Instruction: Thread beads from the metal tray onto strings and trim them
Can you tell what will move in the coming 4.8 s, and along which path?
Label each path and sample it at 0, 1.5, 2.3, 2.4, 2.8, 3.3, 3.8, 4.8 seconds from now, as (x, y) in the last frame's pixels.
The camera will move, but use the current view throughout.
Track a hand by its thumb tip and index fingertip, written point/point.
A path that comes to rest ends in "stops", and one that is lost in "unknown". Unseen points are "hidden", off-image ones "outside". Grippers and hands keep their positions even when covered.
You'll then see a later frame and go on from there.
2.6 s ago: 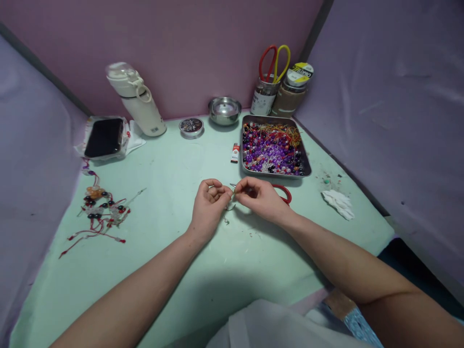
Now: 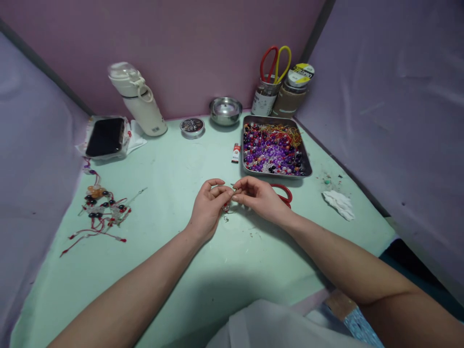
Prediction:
left hand: (234, 191)/(223, 184) (235, 191)/(223, 183) (235, 192)/(224, 185) (235, 192)/(224, 185) (234, 192)/(225, 187) (234, 191)/(225, 188) (233, 189)/(232, 192) (234, 193)/(225, 188)
right hand: (232, 197)/(234, 189) (232, 198)/(238, 189) (234, 199)/(241, 196) (235, 199)/(242, 197) (235, 197)/(242, 196) (234, 191)/(237, 192) stops

